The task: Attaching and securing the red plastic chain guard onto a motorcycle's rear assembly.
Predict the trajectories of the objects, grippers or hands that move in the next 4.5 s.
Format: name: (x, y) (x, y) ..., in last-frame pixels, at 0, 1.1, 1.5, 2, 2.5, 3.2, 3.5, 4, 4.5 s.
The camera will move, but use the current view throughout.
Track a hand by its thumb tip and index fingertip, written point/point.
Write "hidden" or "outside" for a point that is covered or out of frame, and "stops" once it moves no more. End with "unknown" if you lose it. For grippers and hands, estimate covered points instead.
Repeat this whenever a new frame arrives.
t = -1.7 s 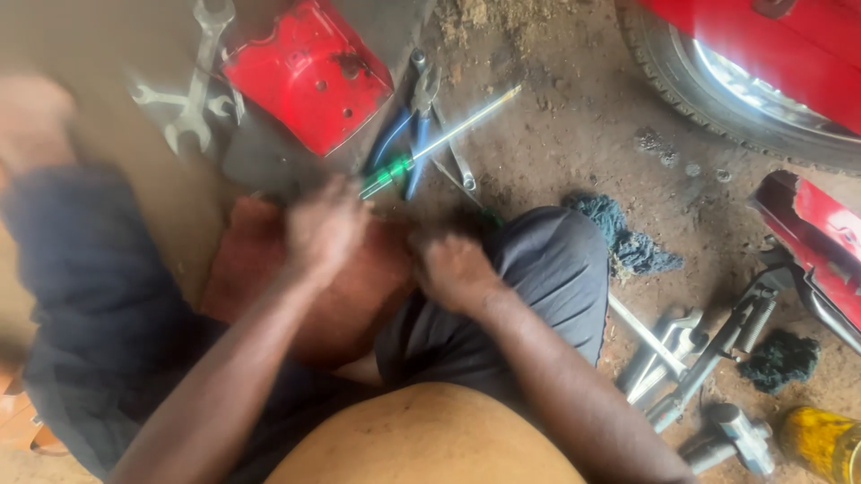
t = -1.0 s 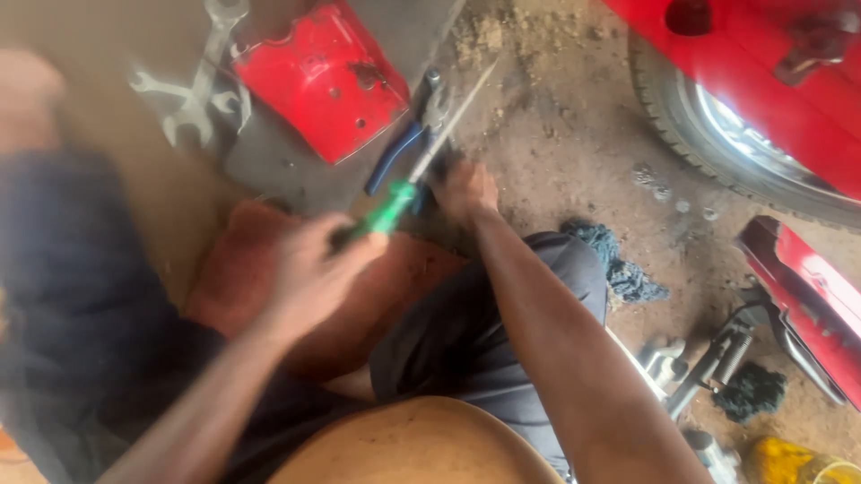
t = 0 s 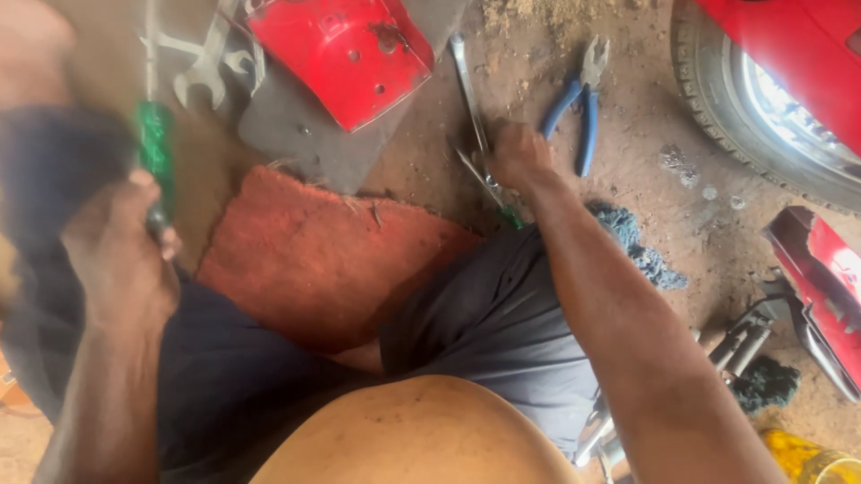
large green-handled screwdriver: (152, 105) (230, 169) stops
slim steel socket wrench: (471, 105) (549, 148) stops
small green-handled screwdriver: (491, 192) (511, 178) (570, 232) stops
reddish-orange mat: (323, 262) (314, 267) (301, 312) (295, 320) (315, 305) (371, 343) stops
left hand: (145, 184)/(152, 194) (377, 215)/(378, 213) (395, 323)/(394, 316) (405, 323)/(402, 317) (401, 341)/(403, 330) (369, 272)/(377, 244) (369, 266)/(379, 258) (392, 278)/(404, 278) (409, 269)/(412, 270)
right hand: (480, 152)/(495, 139) (575, 165)/(579, 141) (620, 240)/(615, 234) (558, 193)/(549, 179) (407, 230)/(405, 216) (565, 288)/(562, 283) (638, 312)/(629, 309) (634, 321)/(630, 308) (641, 318)/(633, 306)

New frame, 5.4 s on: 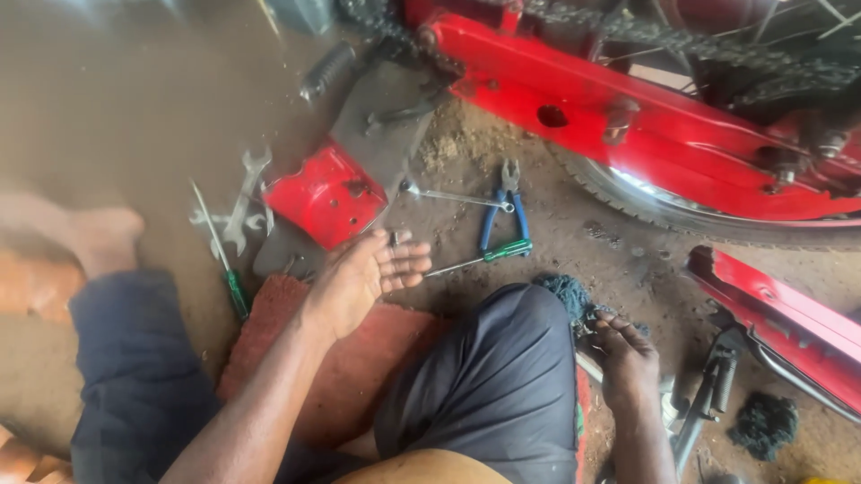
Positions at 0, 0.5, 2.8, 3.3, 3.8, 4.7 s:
long red plastic chain guard: (787, 320) (787, 320) (787, 320) (787, 320) (860, 377) outside
left hand: (378, 235)/(403, 240) (457, 266)/(462, 270) unknown
right hand: (603, 328)/(599, 318) (572, 348)/(564, 338) (756, 436)/(740, 436) (786, 436)/(771, 434) (807, 413)/(796, 427) outside

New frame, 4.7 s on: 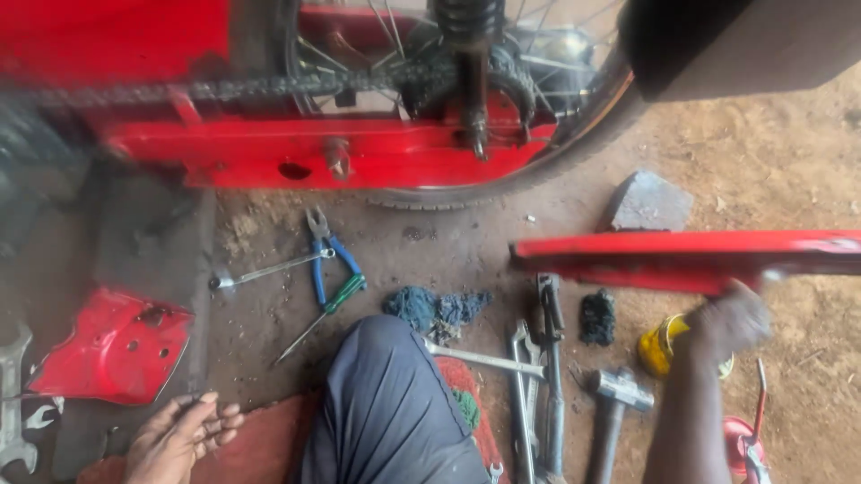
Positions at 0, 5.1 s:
long red plastic chain guard: (693, 255) (86, 325)
right hand: (725, 292)/(709, 292) (122, 312)/(125, 297)

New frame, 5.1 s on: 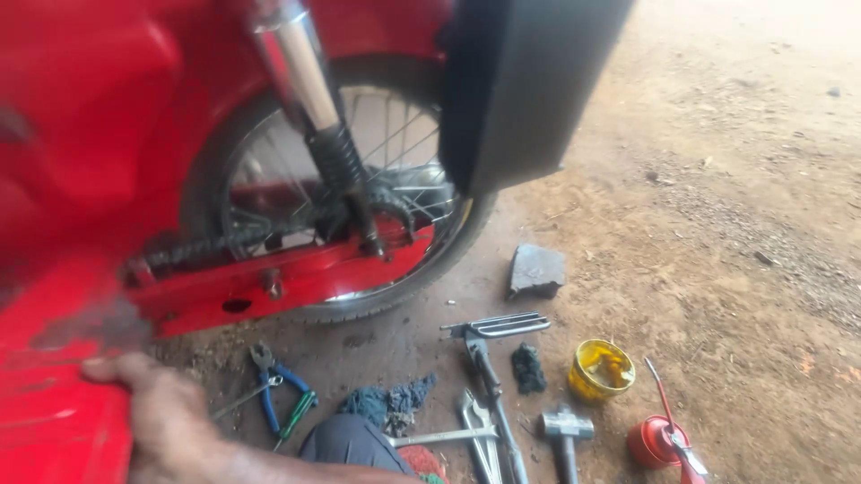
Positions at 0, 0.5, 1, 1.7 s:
long red plastic chain guard: (61, 390) outside outside (89, 435)
right hand: (99, 363)/(97, 359) (36, 466)/outside outside (104, 473)/(96, 430)

